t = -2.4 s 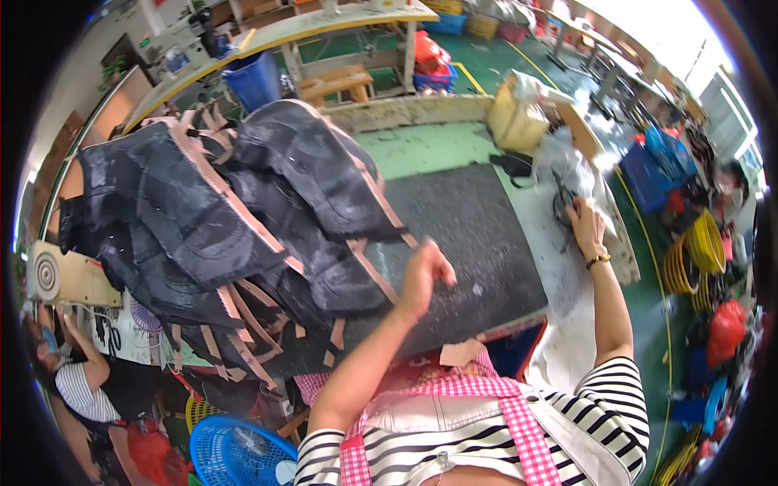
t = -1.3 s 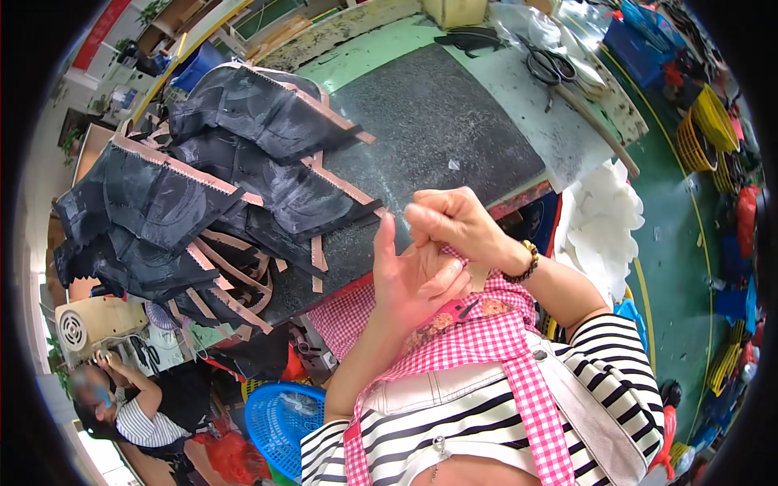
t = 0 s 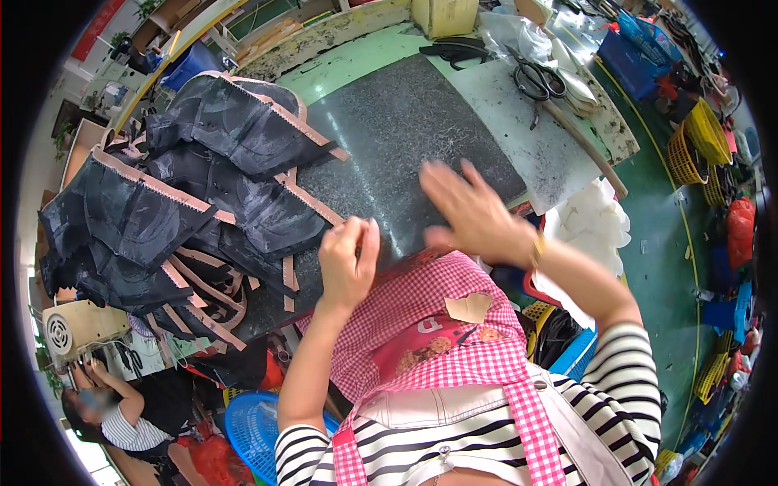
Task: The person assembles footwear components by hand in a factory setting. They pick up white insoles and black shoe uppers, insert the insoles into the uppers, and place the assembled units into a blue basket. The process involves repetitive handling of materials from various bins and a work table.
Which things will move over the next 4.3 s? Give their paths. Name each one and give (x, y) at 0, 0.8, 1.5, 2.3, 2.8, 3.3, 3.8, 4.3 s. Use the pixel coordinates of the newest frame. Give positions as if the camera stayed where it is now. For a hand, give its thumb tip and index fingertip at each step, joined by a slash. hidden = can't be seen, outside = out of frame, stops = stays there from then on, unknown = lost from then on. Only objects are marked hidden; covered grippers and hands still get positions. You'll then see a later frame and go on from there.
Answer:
wide bunch of white inserts: (590, 231) (590, 231) (590, 231) (590, 231) (583, 235) (588, 234) (592, 237) (639, 283)
black shoe upper with pink trim: (249, 204) (217, 187) (247, 207) stops
tan scrap piece: (468, 309) hidden hidden (478, 285) (508, 260) hidden hidden hidden
left hand: (374, 224)/(368, 238) (278, 227)/(271, 234) (474, 311)/(483, 288) (461, 280)/(468, 270) (461, 281)/(464, 280) (482, 272)/(485, 268) (495, 282)/(500, 272) (530, 303)/(540, 289)
right hand: (430, 238)/(428, 178) (368, 349)/(332, 308) (444, 295)/(413, 311) (586, 292)/(598, 288) (536, 269)/(556, 234) (513, 259)/(544, 228) (563, 263)/(559, 232) (663, 329)/(669, 290)

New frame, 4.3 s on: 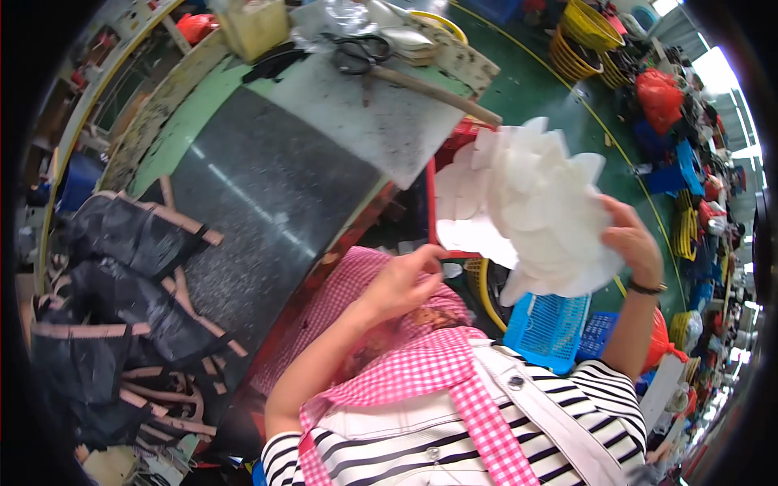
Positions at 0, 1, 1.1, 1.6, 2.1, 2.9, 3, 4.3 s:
wide bunch of white inserts: (550, 209) (183, 174) stops
black shoe upper with pink trim: (152, 313) (118, 279) (120, 272) (121, 263) stops
left hand: (440, 277)/(444, 258) (182, 270)/(177, 263) (188, 257)/(182, 245) (226, 274)/(214, 256) (256, 298)/(239, 286) (264, 272)/(256, 254) (283, 253)/(277, 232) (443, 158)/(457, 133)
right hand: (603, 238)/(593, 195) (246, 243)/(225, 229) (255, 195)/(242, 187) (339, 295)/(317, 297) (347, 210)/(331, 189) (350, 249)/(358, 242) (360, 262)/(368, 253) (375, 110)/(376, 119)

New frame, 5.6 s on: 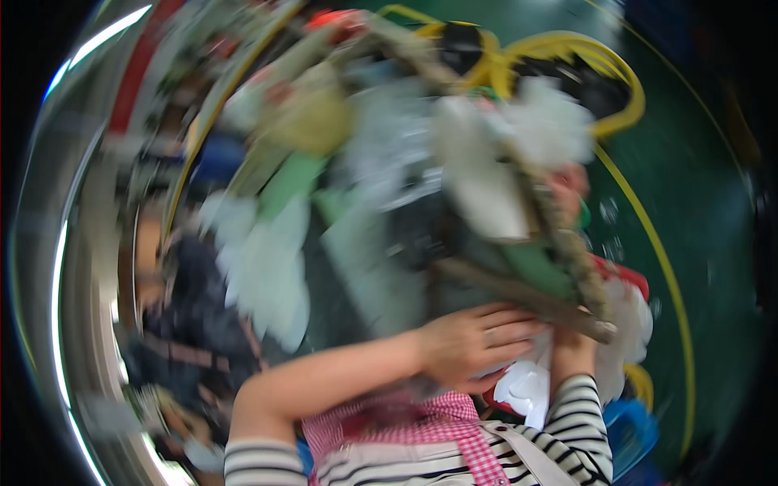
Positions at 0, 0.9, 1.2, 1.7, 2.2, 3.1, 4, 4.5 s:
wide bunch of white inserts: (261, 261) (292, 246) (296, 252) (249, 241) (231, 251) hidden (231, 258) (231, 258)
bunch of pointed white inserts: (547, 122) (511, 230) (461, 273) (400, 288) (355, 310) (355, 310) (340, 284) (329, 217)
black shoe upper with pink trim: (211, 316) (211, 316) (211, 316) (211, 316) (221, 325) (160, 406) (262, 355) (262, 355)
left hand: (496, 373)/(530, 347) (275, 246)/(261, 249) (267, 250)/(255, 241) (213, 246)/(209, 243) (248, 306)/(226, 306) (126, 404)/(115, 385) (335, 337)/(333, 330) (336, 369)/(311, 353)
right hand: (543, 174)/(547, 179) (536, 351)/(559, 298) (467, 370)/(486, 326) (411, 353)/(422, 319) (274, 256)/(276, 250) (356, 423)/(359, 416) (373, 294)/(398, 283) (356, 213)/(359, 177)

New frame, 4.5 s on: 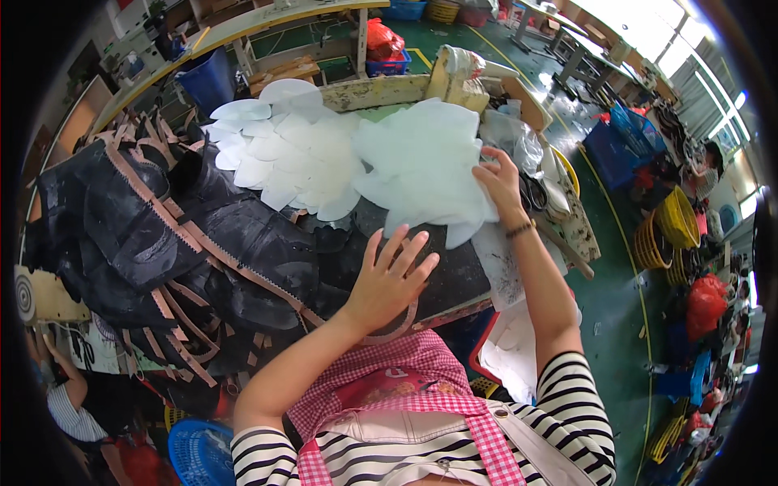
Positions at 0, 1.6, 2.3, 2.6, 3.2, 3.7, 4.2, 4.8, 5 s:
single white insert: hidden (448, 88) (370, 326) (379, 320) (387, 325) stops
light blue plastic basket: hidden hidden hidden (565, 401) (525, 448) (536, 459) outside (542, 468) (542, 468)
yellow oval basket: hidden hidden hidden hidden (547, 423) (547, 423) (547, 423) (535, 422) (526, 426)
left hand: (418, 287)/(427, 255) (427, 218)/(418, 196) (340, 322)/(331, 325) (328, 327)/(325, 323) (439, 305)/(464, 291) (451, 292)/(470, 284) (437, 287)/(460, 280) (430, 294)/(449, 286) (466, 286)/(479, 270)
right hand: (475, 171)/(483, 153) (477, 97)/(472, 98) (394, 312)/(388, 286) (410, 326)/(414, 312) (497, 439)/(483, 433) (505, 466)/(506, 459) outside (465, 425)/(459, 430) (460, 415)/(454, 413)

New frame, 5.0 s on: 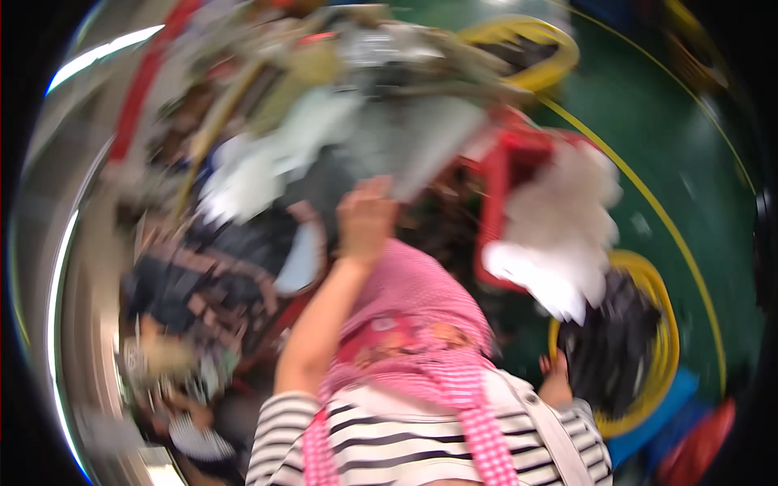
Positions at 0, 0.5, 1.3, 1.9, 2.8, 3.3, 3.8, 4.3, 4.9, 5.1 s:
stack of black fur linings: (614, 340) (614, 340) (608, 341) (613, 338) (721, 274) outside (376, 75) (369, 73) stops
red basket of white inserts: (547, 219) (547, 219) (547, 219) (547, 219) (547, 219) (547, 219) (547, 219) (547, 219) (532, 242) (536, 241)
left hand: (388, 210)/(387, 188) (381, 224)/(379, 208) (248, 293)/(238, 295) (241, 292)/(227, 295) (235, 194)/(216, 187) (195, 133)/(172, 114) (332, 137)/(316, 103) (439, 132)/(448, 101) (499, 71)/(488, 78) (500, 70)/(491, 76)
right hand: (558, 348)/(553, 348) (552, 349)/(545, 353) (593, 346)/(583, 345) (610, 333)/(583, 340) (699, 337)/(705, 319) (282, 76)/(331, 47) (471, 319)/(471, 306) (531, 251)/(529, 259) (576, 216)/(566, 218) (575, 204)/(566, 206)

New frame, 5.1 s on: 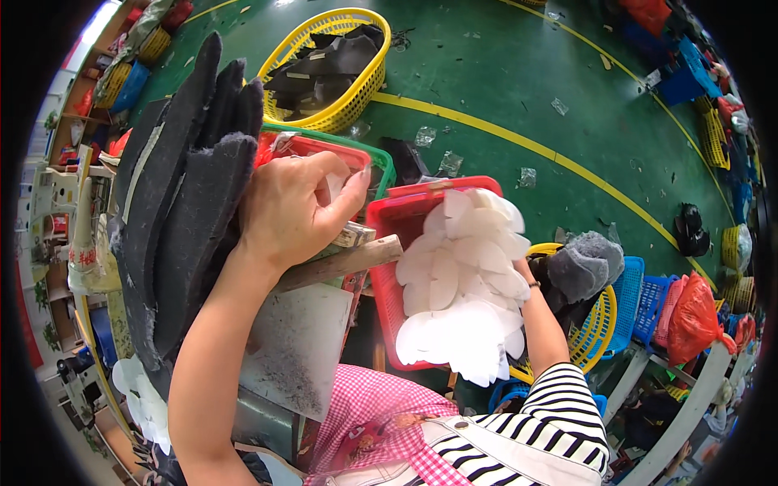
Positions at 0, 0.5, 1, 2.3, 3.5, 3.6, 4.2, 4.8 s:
single black fur lining: (405, 160) (405, 160) (405, 160) (405, 160) (410, 117) (411, 107) hidden hidden
red basket of white inserts: (447, 277) (532, 208) (535, 186) stops
left hand: (359, 176)/(343, 180) (348, 188)/(333, 188) (337, 228)/(319, 206) (310, 243)/(301, 246) (334, 249)/(307, 237) (329, 244)/(306, 233) (380, 253)/(344, 202) (316, 376)/(292, 353)
right hand: (474, 222)/(465, 228) (583, 210)/(579, 210) (416, 239)/(411, 219) (425, 158)/(428, 164) (414, 139)/(414, 133) (415, 133)/(415, 126) (180, 295)/(143, 297) (529, 318)/(529, 311)

